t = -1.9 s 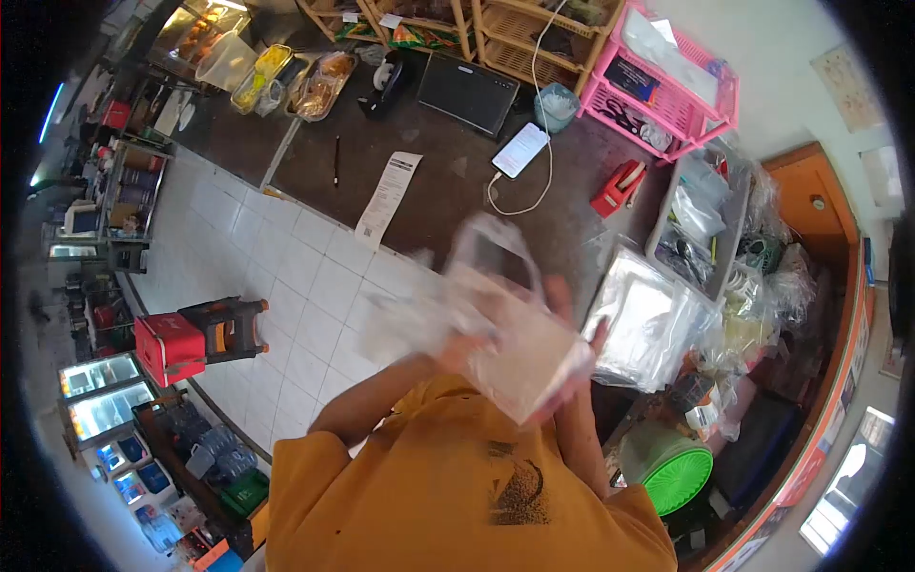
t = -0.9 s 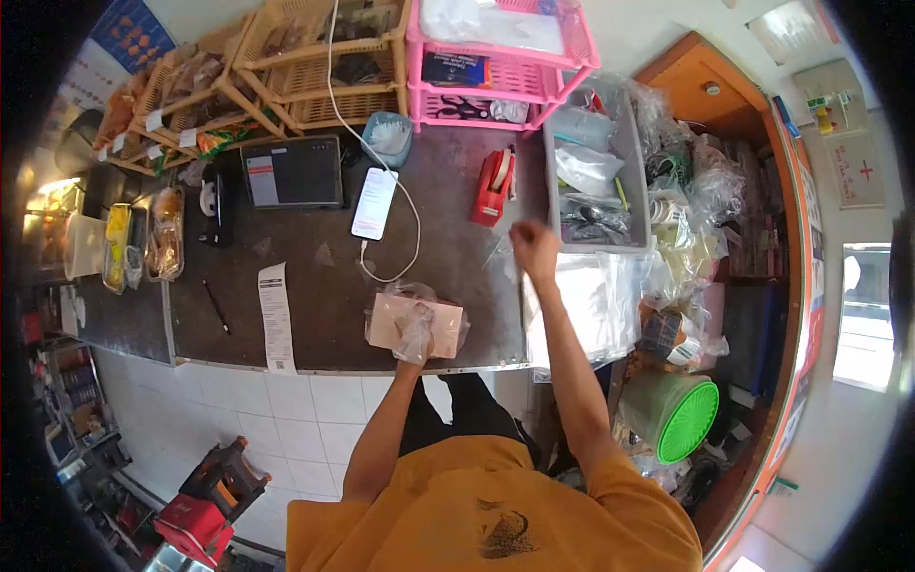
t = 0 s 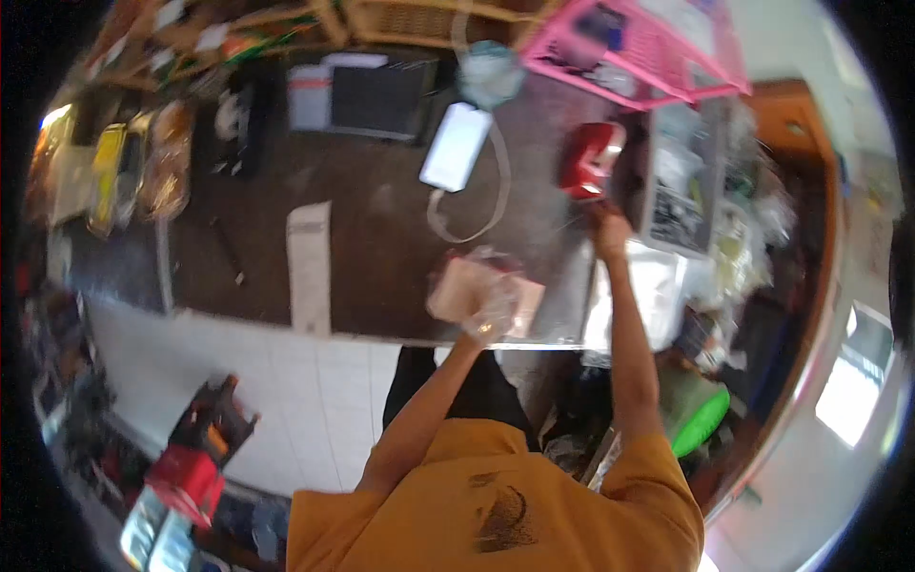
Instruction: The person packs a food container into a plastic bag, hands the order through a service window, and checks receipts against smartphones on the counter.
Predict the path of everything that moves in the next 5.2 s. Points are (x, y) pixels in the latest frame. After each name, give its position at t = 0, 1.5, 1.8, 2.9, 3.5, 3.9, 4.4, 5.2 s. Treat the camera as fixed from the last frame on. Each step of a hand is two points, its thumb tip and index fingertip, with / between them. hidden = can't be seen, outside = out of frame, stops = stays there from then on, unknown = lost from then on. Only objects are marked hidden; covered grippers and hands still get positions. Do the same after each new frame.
left hand: (488, 311)/(506, 284) (518, 314)/(514, 303) (493, 307)/(488, 298) (471, 299)/(474, 295) (482, 306)/(480, 300) (479, 307)/(478, 298) (490, 313)/(489, 304) (474, 303)/(472, 295)
right hand: (592, 217)/(588, 205) (485, 322)/(494, 307) (496, 318)/(500, 311) (514, 309)/(520, 304) (508, 310)/(515, 305) (505, 310)/(513, 305) (509, 311)/(515, 308) (507, 302)/(514, 291)

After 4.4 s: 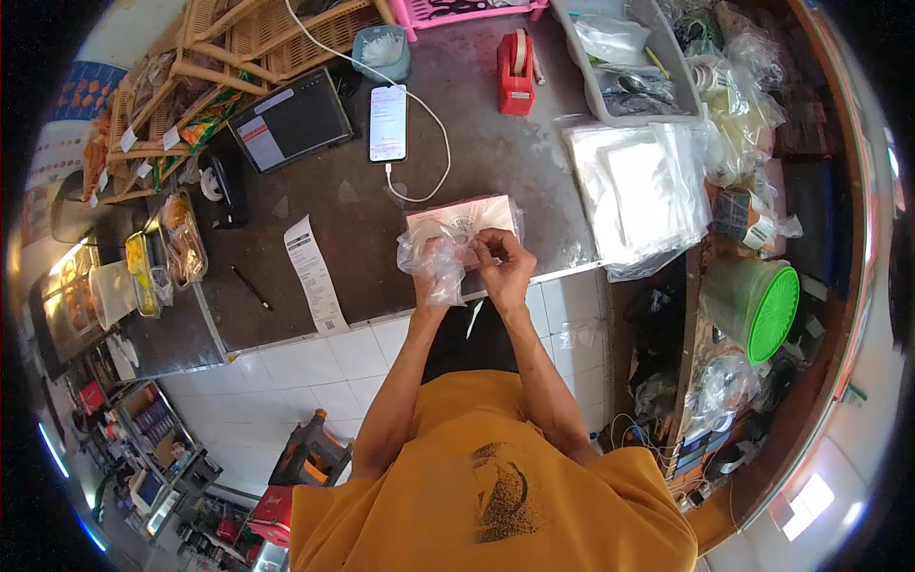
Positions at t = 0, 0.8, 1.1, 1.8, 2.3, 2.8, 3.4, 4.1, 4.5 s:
pink food box in clear plastic bag: (460, 235) (460, 233) (454, 233) (461, 234) (461, 234) (461, 234) (461, 234) (456, 237) (560, 275)
white paper order receipt: (313, 275) (313, 275) (313, 275) (313, 275) (313, 275) (315, 289) (594, 287) (485, 219) (603, 279)
left hand: (460, 251)/(455, 243) (454, 251)/(449, 243) (458, 273)/(460, 255) (517, 93)/(529, 111) (350, 160)/(348, 155) (279, 301)/(276, 306) (537, 219)/(534, 212) (427, 227)/(411, 226) (541, 232)/(524, 205)
right hand: (477, 242)/(482, 236) (478, 236)/(479, 222) (481, 213)/(474, 194) (535, 173)/(539, 177) (462, 185)/(467, 185) (333, 278)/(333, 249) (605, 252)/(616, 240) (523, 220)/(523, 205) (647, 303)/(632, 273)

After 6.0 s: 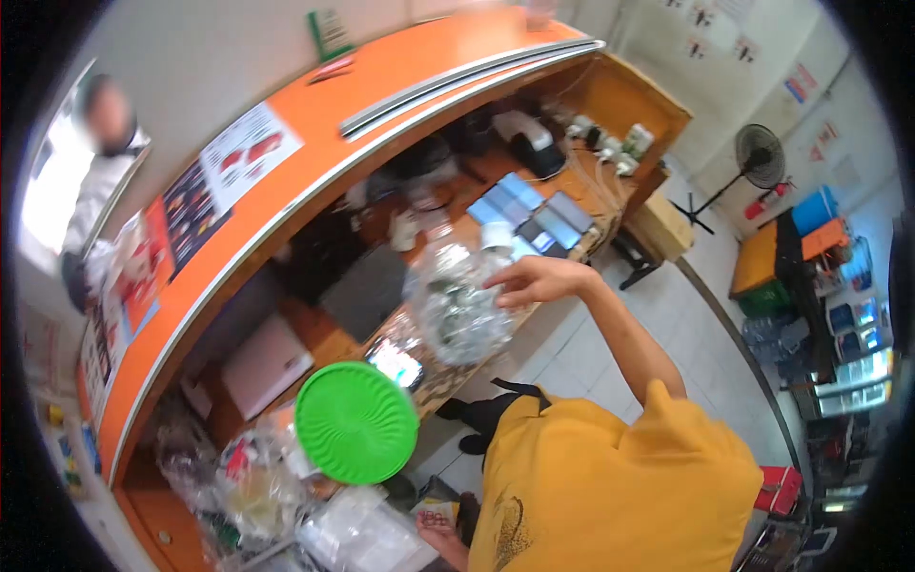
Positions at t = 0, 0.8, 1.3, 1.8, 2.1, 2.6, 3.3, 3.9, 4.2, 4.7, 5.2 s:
long white printed receipt: (523, 127) (523, 127) (598, 139) (647, 368) (657, 447) (648, 479) (626, 539) outside outside outside outside
clear plastic scrap: hidden hidden hidden (527, 338) (527, 338) (517, 390) hidden hidden hidden hidden hidden
left hand: (416, 516)/(421, 515) (536, 417)/(537, 416) (560, 397)/(553, 399) (637, 416)/(634, 421) (654, 428)/(656, 436) (594, 421)/(596, 424) (623, 549)/(628, 542) outside outside outside outside
right hand: (504, 300)/(488, 285) (544, 135)/(541, 133) (577, 163)/(576, 163) (626, 363)/(620, 361) (575, 341)/(574, 327) (539, 381)/(534, 379) outside outside outside outside outside

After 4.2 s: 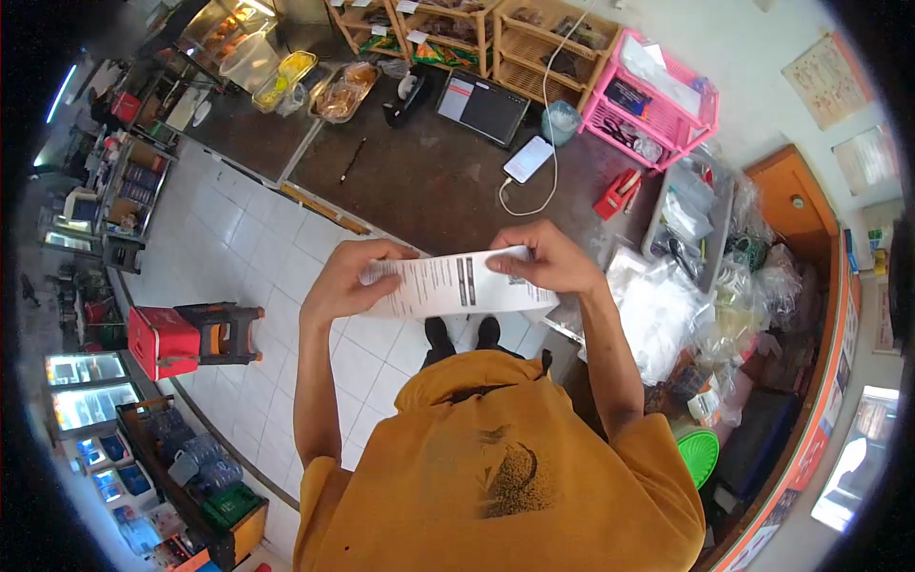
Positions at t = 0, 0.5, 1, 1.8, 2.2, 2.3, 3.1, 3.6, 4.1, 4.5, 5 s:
long white printed receipt: (457, 285) (479, 298) (487, 287) (497, 314) (518, 466) (527, 484) outside (573, 566) (563, 562) (581, 556) (600, 571)
curled white printed receipt: (574, 567) (574, 567) (574, 567) (574, 567) (574, 567) (574, 567) (578, 570) outside (565, 571) outside outside
left hand: (402, 280)/(404, 275) (478, 279)/(473, 280) (425, 273)/(424, 271) (461, 312)/(454, 308) (514, 450)/(515, 441) (524, 477)/(527, 468) outside outside/(581, 571) outside/(585, 569) (599, 567)/(598, 563) outside
right hand: (491, 265)/(491, 264) (490, 271)/(489, 269) (538, 261)/(547, 277) (535, 321)/(546, 315) (538, 498)/(545, 499) (545, 518)/(550, 518) outside outside outside outside outside

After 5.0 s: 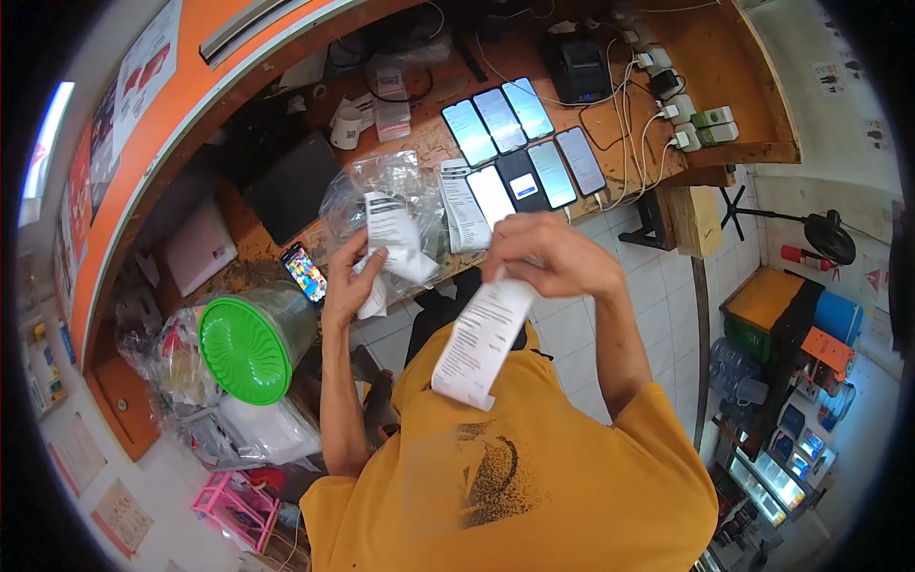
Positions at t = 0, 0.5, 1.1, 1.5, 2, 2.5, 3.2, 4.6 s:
long white printed receipt: (393, 243) (410, 343) (461, 271) hidden hidden hidden hidden hidden
curled white printed receipt: (482, 340) (463, 290) (466, 219) (461, 225) stops
left hand: (387, 254)/(385, 230) (425, 308)/(430, 293) (456, 218)/(449, 206) (468, 225)/(467, 211) (465, 227)/(463, 210) (465, 228)/(463, 211) (465, 227)/(463, 210) (434, 305)/(434, 295)
right hand: (509, 277)/(500, 275) (466, 261)/(463, 246) (481, 236)/(480, 234) (487, 234)/(498, 231) (495, 236)/(522, 218) (493, 235)/(519, 218) (493, 233)/(519, 209) (502, 246)/(500, 232)

